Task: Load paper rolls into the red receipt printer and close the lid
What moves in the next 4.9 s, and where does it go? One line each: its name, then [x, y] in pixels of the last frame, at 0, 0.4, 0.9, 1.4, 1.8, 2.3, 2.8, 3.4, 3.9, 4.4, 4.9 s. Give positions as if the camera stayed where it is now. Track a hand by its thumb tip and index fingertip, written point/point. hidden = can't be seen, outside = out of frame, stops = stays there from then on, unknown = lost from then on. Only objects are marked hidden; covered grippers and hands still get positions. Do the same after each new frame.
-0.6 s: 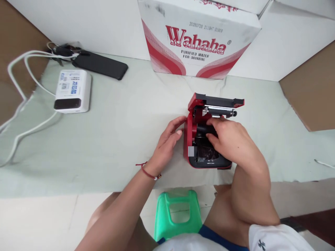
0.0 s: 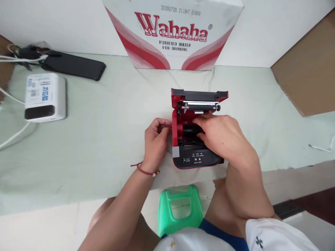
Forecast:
black paper roll with white core: [192, 130] [191, 131] [229, 119] [238, 123] [241, 121] stops
black paper roll with white core: hidden hidden [220, 130] [220, 130] [219, 127] [210, 136] [191, 125] [192, 128] stops
left hand: [170, 129]/[171, 125] [172, 131]/[171, 128] [172, 130]/[170, 129] [177, 129]/[168, 130] [176, 128]/[167, 129] [174, 128]/[168, 130] [174, 131]/[170, 131] [166, 120]/[168, 117] [145, 119]/[179, 132] [172, 139]/[181, 141] [180, 154]/[166, 108]
right hand: [204, 130]/[196, 129] [201, 126]/[196, 131] [225, 133]/[210, 121] [240, 118]/[238, 121] [220, 130]/[212, 126] [216, 140]/[200, 136] [203, 125]/[191, 121] [235, 98]/[220, 93] [222, 133]/[208, 141] [219, 139]/[209, 147] [219, 158]/[202, 164]

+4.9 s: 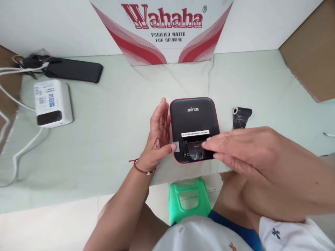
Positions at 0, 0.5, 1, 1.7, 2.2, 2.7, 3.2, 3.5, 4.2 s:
black paper roll with white core: [242, 113] [242, 113] [242, 113] [241, 112] [240, 112] [219, 114] [190, 118] [188, 124] hidden
black paper roll with white core: [192, 123] [192, 123] [191, 122] [241, 106] [221, 119] stops
left hand: [180, 150]/[163, 105] [179, 147]/[163, 108] [178, 150]/[175, 113] [176, 147]/[171, 109] [173, 130]/[169, 104] [171, 127]/[170, 106] [171, 129]/[171, 107] [185, 149]/[170, 112] [182, 167]/[181, 145]
right hand: [219, 153]/[202, 159] [210, 154]/[200, 155] [199, 119]/[195, 120] [238, 113]/[234, 108] [237, 116]/[232, 110] unknown

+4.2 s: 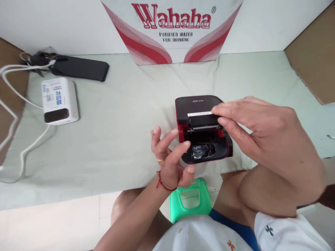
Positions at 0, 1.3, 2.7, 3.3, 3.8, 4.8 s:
red and black receipt printer: [203, 130] [202, 130] [200, 123] [197, 126] [197, 123] [192, 124]
black paper roll with white core: hidden hidden [262, 109] [243, 117] [228, 123] [228, 123]
black paper roll with white core: [227, 119] [227, 119] [227, 119] [231, 130] [238, 146] [197, 124]
left hand: [190, 167]/[190, 145] [186, 153]/[171, 105] [190, 149]/[182, 109] [191, 148]/[183, 111] [192, 148]/[184, 113] [191, 148]/[183, 108]
right hand: [224, 116]/[203, 115] [232, 171]/[208, 180] [255, 116]/[255, 107] [224, 124]/[218, 118] [239, 151]/[224, 142] [204, 137]/[197, 120]

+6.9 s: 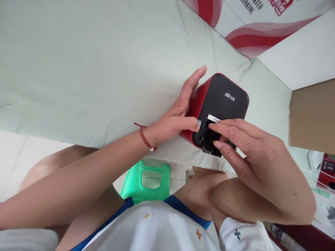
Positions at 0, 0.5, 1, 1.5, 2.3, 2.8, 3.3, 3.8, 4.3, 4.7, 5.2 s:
red and black receipt printer: [220, 112] [221, 108] [216, 105] [221, 108] [222, 110] [222, 109] [222, 104] [219, 107] [217, 107] [217, 107] [221, 106]
black paper roll with white core: [244, 125] [244, 125] [244, 125] [244, 125] [242, 124] [268, 183] [231, 136] [221, 98] [219, 98] [218, 105] [218, 103]
black paper roll with white core: [214, 111] [214, 111] [219, 110] [275, 107] hidden hidden hidden hidden hidden hidden hidden
left hand: [198, 128]/[211, 69] [198, 127]/[209, 70] [198, 131]/[212, 86] [198, 132]/[211, 87] [196, 118]/[211, 85] [198, 124]/[210, 87] [201, 125]/[210, 87] [195, 124]/[209, 87] [194, 124]/[210, 88] [193, 123]/[211, 88] [201, 132]/[221, 103]
right hand: [219, 138]/[206, 130] [225, 132]/[211, 124] [217, 112]/[213, 103] [271, 116]/[265, 104] [238, 122]/[240, 113] [266, 181]/[246, 165] [237, 166]/[234, 147] [220, 104]/[212, 94] [218, 104]/[212, 92] [219, 110]/[211, 99] [232, 145]/[214, 139]

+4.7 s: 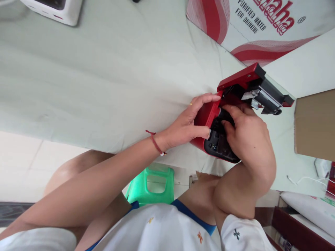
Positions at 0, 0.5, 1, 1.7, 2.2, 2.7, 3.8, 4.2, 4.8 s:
red and black receipt printer: [226, 119] [231, 119] [231, 119] [232, 122] [230, 124] [230, 125] [229, 120] stops
black paper roll with white core: [226, 115] [227, 115] [227, 115] hidden hidden hidden [252, 134] [250, 133] [261, 134]
left hand: [203, 132]/[221, 101] [212, 141]/[231, 116] [216, 158]/[221, 163] [216, 152]/[228, 145] [218, 142]/[235, 112] [211, 137]/[216, 81] [210, 135]/[219, 99] [208, 131]/[217, 99] [210, 135]/[218, 99]
right hand: [226, 120]/[218, 108] [241, 154]/[223, 148] [274, 126]/outside [244, 139]/[228, 134] [249, 142]/[229, 135] [251, 175]/[220, 156] [249, 144]/[247, 132] [250, 133]/[249, 127] [284, 202]/[262, 185]

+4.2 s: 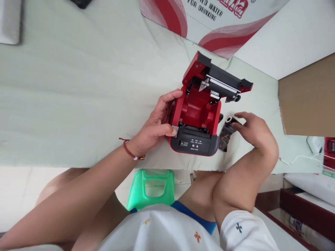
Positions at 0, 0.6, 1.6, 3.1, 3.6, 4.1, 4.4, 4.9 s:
black paper roll with white core: hidden [253, 185] [192, 115] [192, 115] [192, 115] [199, 115] [212, 119] [229, 116]
left hand: [178, 129]/[183, 94] [179, 133]/[184, 95] [177, 138]/[182, 94] [178, 137]/[182, 76] [179, 136]/[179, 87] [180, 135]/[184, 98] stops
right hand: [233, 122]/[232, 117] [255, 187]/[236, 174] unknown

